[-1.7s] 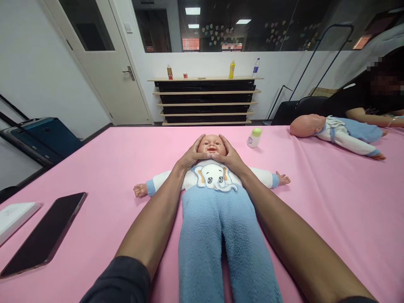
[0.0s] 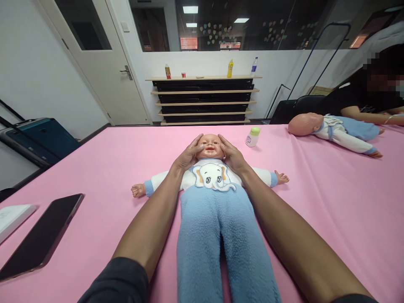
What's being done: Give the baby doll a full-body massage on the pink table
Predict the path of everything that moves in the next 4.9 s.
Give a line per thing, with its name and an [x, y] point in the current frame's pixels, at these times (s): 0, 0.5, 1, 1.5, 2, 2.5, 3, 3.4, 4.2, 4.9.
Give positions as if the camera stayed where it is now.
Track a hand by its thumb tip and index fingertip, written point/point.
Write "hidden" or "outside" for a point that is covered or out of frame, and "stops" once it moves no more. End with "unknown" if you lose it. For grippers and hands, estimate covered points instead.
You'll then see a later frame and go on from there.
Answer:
right hand: [221, 145]/[220, 134] [216, 150]/[220, 135] [215, 153]/[220, 135] [214, 155]/[221, 134] [214, 155]/[220, 134] [222, 144]/[220, 134] [218, 148]/[220, 134] [214, 154]/[221, 134] [217, 150]/[220, 134] [218, 149]/[219, 134]

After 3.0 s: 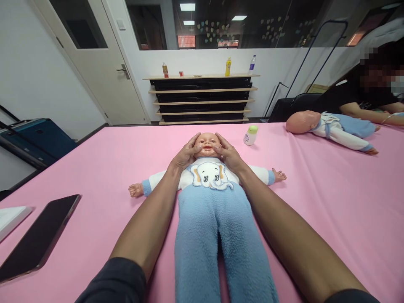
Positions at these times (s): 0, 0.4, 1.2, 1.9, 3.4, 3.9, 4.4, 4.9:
left hand: [203, 146]/[201, 133] [207, 153]/[201, 133] [205, 150]/[201, 133] [205, 150]/[201, 133] [201, 149]/[201, 133] [198, 143]/[200, 134] [193, 142]/[193, 139] [222, 118]/[227, 121]
right hand: [215, 146]/[217, 133] [211, 153]/[218, 133] [215, 149]/[217, 133] [216, 148]/[217, 133] [217, 147]/[217, 134] [221, 142]/[219, 134] [226, 143]/[223, 138] [256, 138]/[251, 132]

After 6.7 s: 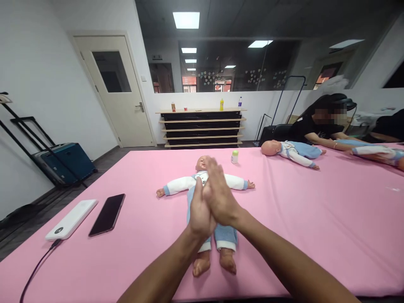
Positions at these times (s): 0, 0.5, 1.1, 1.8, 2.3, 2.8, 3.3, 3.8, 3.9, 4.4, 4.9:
left hand: [199, 179]/[213, 163] [207, 181]/[212, 176] [210, 179]/[212, 174] [207, 180]/[209, 173] [206, 180]/[209, 175] [206, 183]/[208, 177] [205, 182]/[208, 176] [210, 185]/[216, 182] [208, 183]/[214, 178] [199, 179]/[200, 173] [206, 184]/[210, 179]
right hand: [195, 200]/[207, 164] [218, 175]/[216, 168] [203, 186]/[198, 177] [215, 181]/[212, 174] [211, 183]/[205, 178] [204, 187]/[196, 180] [211, 181]/[211, 175] [210, 184]/[206, 178] [209, 185]/[204, 178] [205, 187]/[198, 181] [211, 182]/[210, 174]

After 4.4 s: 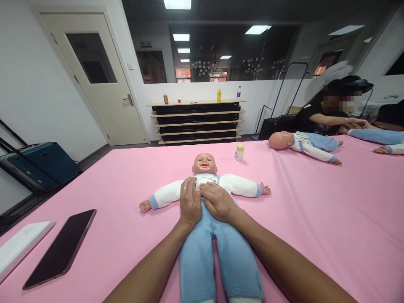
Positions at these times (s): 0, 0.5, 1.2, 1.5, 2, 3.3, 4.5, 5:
left hand: [197, 188]/[198, 179] [207, 195]/[212, 187] [200, 185]/[205, 180] [196, 186]/[199, 182] [210, 196]/[216, 187] [206, 192]/[208, 181] [203, 189]/[206, 181] [212, 192]/[217, 182]
right hand: [205, 200]/[195, 191] [214, 189]/[212, 178] [210, 197]/[202, 189] [204, 199]/[194, 190] [214, 188]/[212, 179] [210, 190]/[208, 179] [208, 192]/[202, 181] [222, 187]/[218, 179]

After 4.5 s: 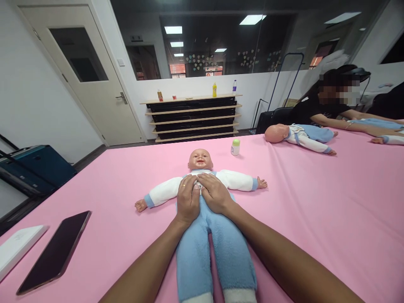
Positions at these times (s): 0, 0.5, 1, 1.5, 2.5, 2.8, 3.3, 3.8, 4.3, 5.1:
left hand: [197, 186]/[199, 177] [206, 188]/[211, 177] [193, 181]/[192, 171] [201, 188]/[201, 174] [192, 182]/[189, 172] [198, 188]/[196, 175] [206, 191]/[210, 179] [191, 182]/[191, 174] [204, 192]/[205, 178] [199, 184]/[193, 174]
right hand: [202, 188]/[196, 178] [216, 182]/[212, 175] [201, 196]/[192, 190] [205, 186]/[199, 176] [200, 196]/[190, 188] [202, 189]/[197, 178] [215, 182]/[211, 174] [200, 194]/[190, 187] [206, 186]/[200, 175] [210, 183]/[209, 175]

